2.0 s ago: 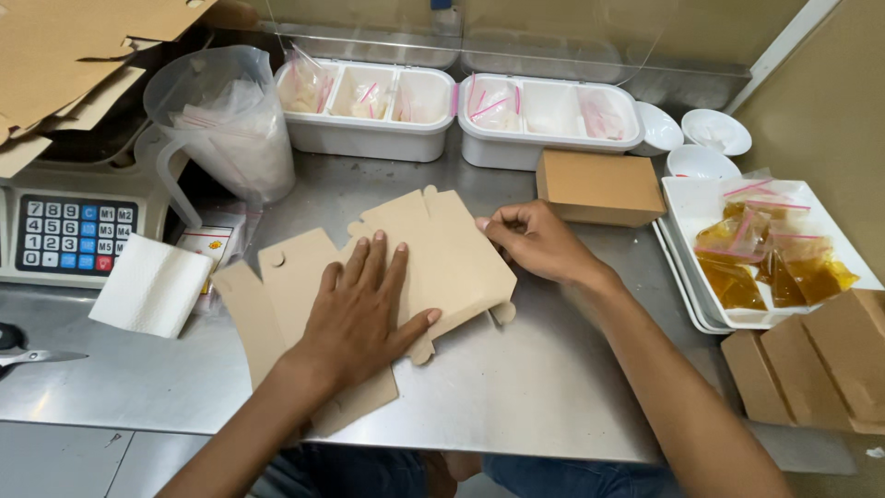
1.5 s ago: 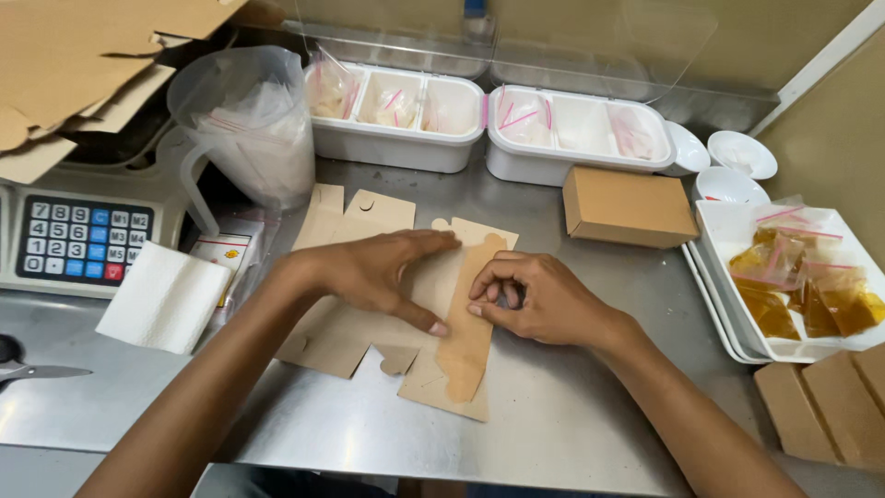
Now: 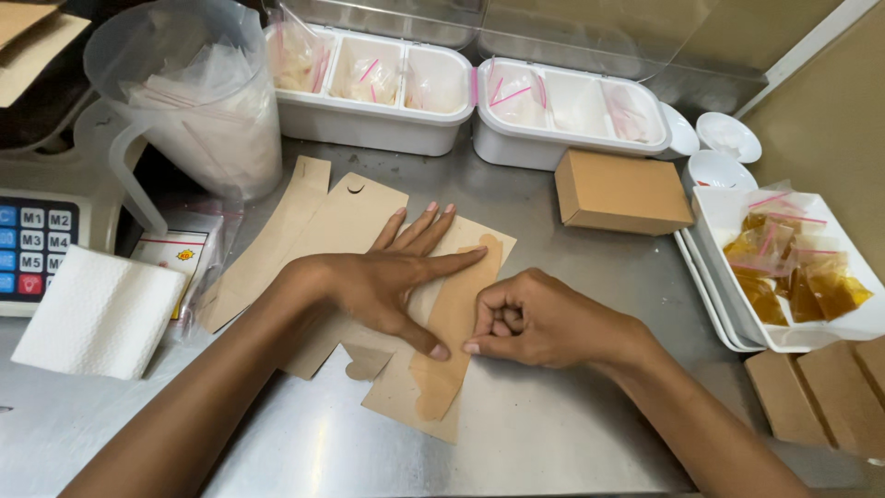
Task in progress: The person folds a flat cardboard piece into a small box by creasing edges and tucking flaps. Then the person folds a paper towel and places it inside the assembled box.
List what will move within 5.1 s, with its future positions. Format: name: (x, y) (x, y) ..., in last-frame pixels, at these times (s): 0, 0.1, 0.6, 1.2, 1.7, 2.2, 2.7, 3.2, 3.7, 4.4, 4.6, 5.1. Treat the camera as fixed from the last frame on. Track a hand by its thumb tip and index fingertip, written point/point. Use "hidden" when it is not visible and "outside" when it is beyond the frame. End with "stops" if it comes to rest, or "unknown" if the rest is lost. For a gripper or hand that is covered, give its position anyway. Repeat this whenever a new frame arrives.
left hand: (445, 362)/(485, 249) (448, 339)/(483, 249) (447, 344)/(484, 249) (446, 344)/(482, 249) (446, 344)/(482, 249) (445, 345)/(483, 249) (446, 353)/(478, 253) (428, 364)/(481, 250) (432, 366)/(483, 247) (431, 367)/(483, 249) (431, 368)/(483, 250) (443, 339)/(463, 213)
right hand: (465, 350)/(489, 352) (461, 367)/(486, 364) (482, 309)/(504, 315) (497, 266)/(518, 280) (498, 269)/(518, 279) (495, 273)/(517, 279) (483, 325)/(491, 325) (452, 383)/(470, 381) (494, 265)/(512, 277) (473, 314)/(495, 319) (470, 334)/(500, 335) (470, 370)/(484, 367)

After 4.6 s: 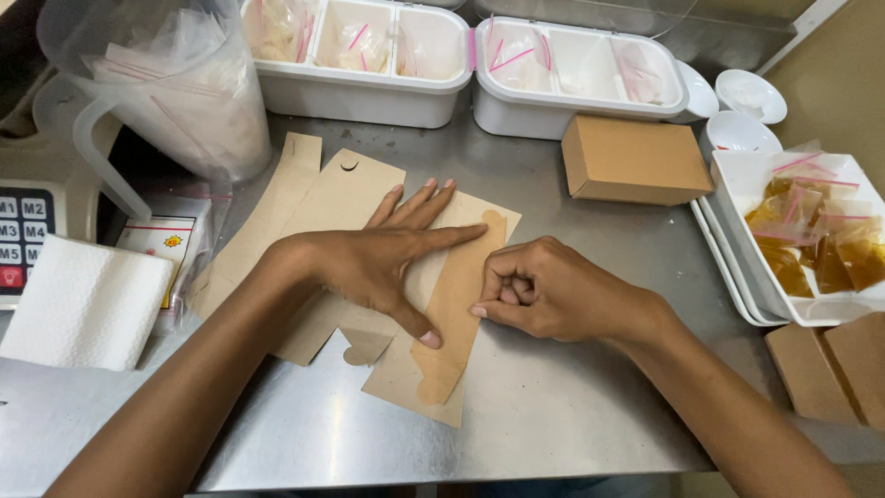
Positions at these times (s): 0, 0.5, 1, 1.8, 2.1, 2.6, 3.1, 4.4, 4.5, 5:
die-cut kraft cardboard box blank: (366, 271) (365, 271) (383, 273) (420, 183) (421, 285) (389, 270) (390, 276) (383, 279) stops
left hand: (435, 351)/(486, 226) (446, 320)/(464, 187) (481, 351)/(456, 190) (328, 151)/outside (460, 246)/(489, 202) (455, 313)/(467, 227) (464, 327)/(463, 231) (461, 331)/(460, 235) stops
right hand: (474, 314)/(506, 315) (474, 352)/(489, 349) (533, 211)/(552, 252) (545, 318)/(534, 318) (420, 427)/(413, 419) (507, 325)/(476, 316) (507, 296)/(489, 252) (491, 355)/(497, 360) (486, 364)/(493, 366) (470, 389)/(472, 394)

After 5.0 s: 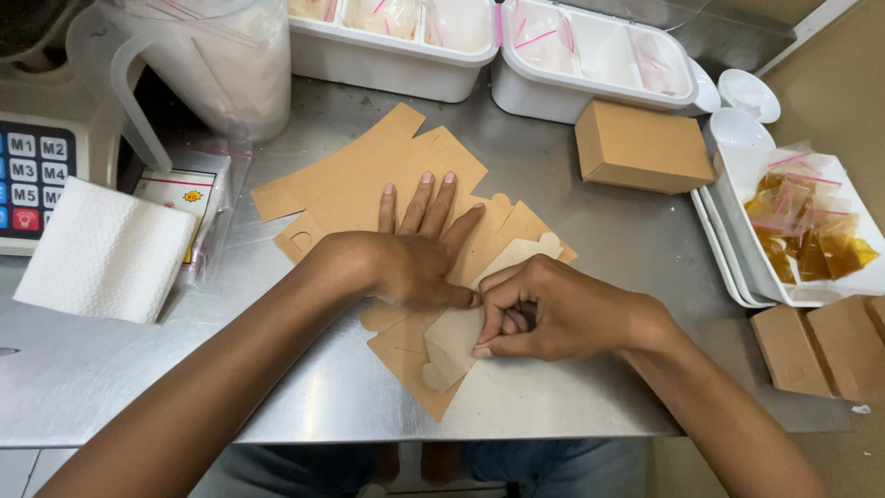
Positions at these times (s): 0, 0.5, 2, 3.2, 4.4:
die-cut kraft cardboard box blank: (405, 249) (404, 259) (441, 221) (412, 261) (411, 263)
left hand: (476, 301)/(475, 208) (464, 275)/(459, 188) (539, 264)/(521, 196) (513, 348)/(520, 220) (510, 350)/(519, 211)
right hand: (488, 352)/(490, 357) (499, 316)/(477, 279) (555, 229)/(560, 283) (522, 317)/(541, 315) (539, 355)/(567, 348)

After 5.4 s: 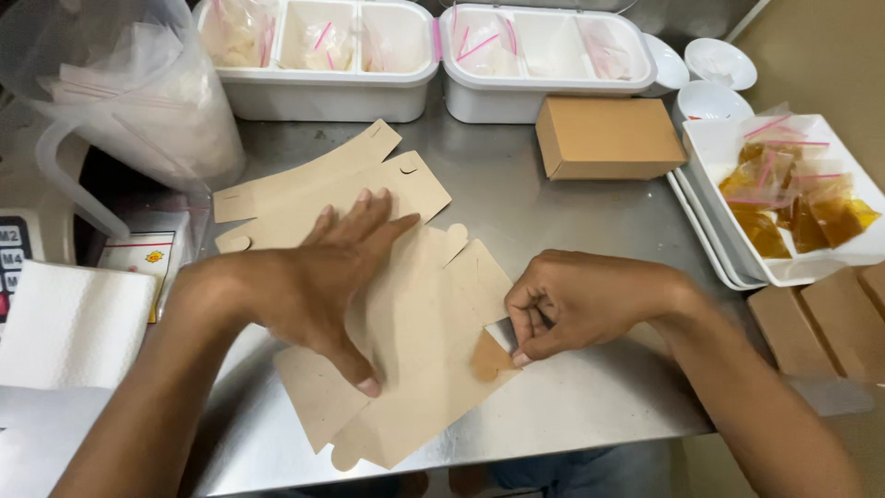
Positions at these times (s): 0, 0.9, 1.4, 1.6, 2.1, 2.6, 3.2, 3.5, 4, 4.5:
die-cut kraft cardboard box blank: (371, 284) (375, 263) (375, 260) (376, 259) (378, 247) (373, 255) stops
left hand: (371, 400)/(417, 215) (496, 299)/(452, 211) (485, 262)/(474, 229) (485, 262)/(475, 234) (462, 289)/(468, 242) (470, 361)/(473, 237) (497, 318)/(468, 228) (494, 310)/(466, 226) (495, 308)/(463, 226) (493, 304)/(460, 220)
right hand: (512, 364)/(538, 354) (492, 374)/(514, 350) (483, 377)/(498, 341) (488, 377)/(497, 342) (506, 316)/(511, 312) (517, 396)/(510, 340) (521, 300)/(519, 312) (523, 322)/(542, 320) (513, 322)/(536, 319) (485, 316)/(545, 307)

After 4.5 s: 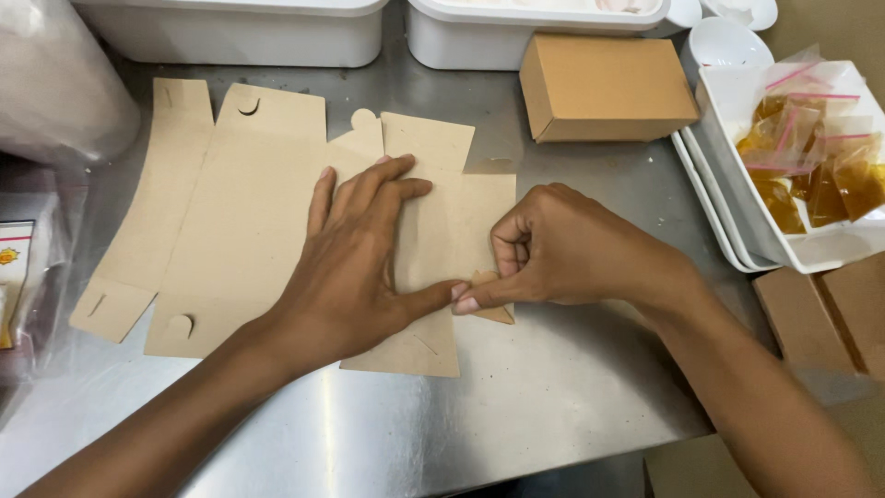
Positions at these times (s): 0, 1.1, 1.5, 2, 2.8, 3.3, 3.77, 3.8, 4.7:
die-cut kraft cardboard box blank: (311, 235) (312, 236) (318, 240) (321, 234) (327, 176) (322, 185) (324, 177) stops
left hand: (467, 293)/(426, 189) (417, 388)/(437, 228) (337, 465)/(425, 275) (365, 436)/(417, 287) (429, 214)/(430, 221) (433, 237)/(444, 231) (437, 232)/(452, 226) stops
right hand: (457, 307)/(529, 297) (530, 224)/(509, 205) (513, 218)/(514, 190) (483, 373)/(508, 379) (529, 216)/(529, 209) (510, 232)/(499, 227) (488, 238)/(473, 220) (488, 239)/(475, 219) (484, 239)/(474, 231)

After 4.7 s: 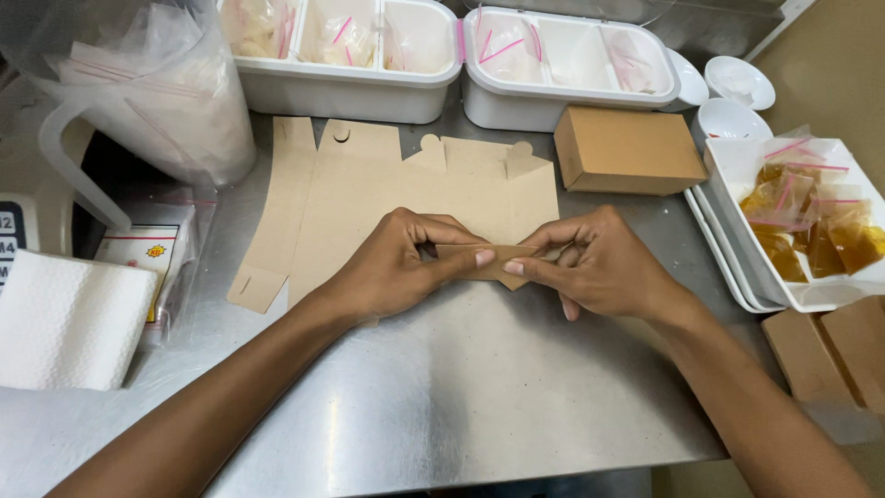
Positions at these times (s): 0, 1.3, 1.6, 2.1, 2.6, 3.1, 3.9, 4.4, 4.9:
die-cut kraft cardboard box blank: (394, 212) (401, 214) (409, 218) (405, 280) (336, 311) (375, 353) outside outside (267, 468)
left hand: (490, 261)/(503, 253) (490, 263)/(508, 255) (494, 267)/(515, 257) (409, 394)/(438, 392) (245, 406)/(253, 411) outside outside outside outside
right hand: (522, 270)/(513, 264) (524, 264)/(515, 275) (522, 259)/(524, 271) (609, 174)/(566, 171) (532, 320)/(462, 316) (493, 428)/(465, 420) outside outside outside

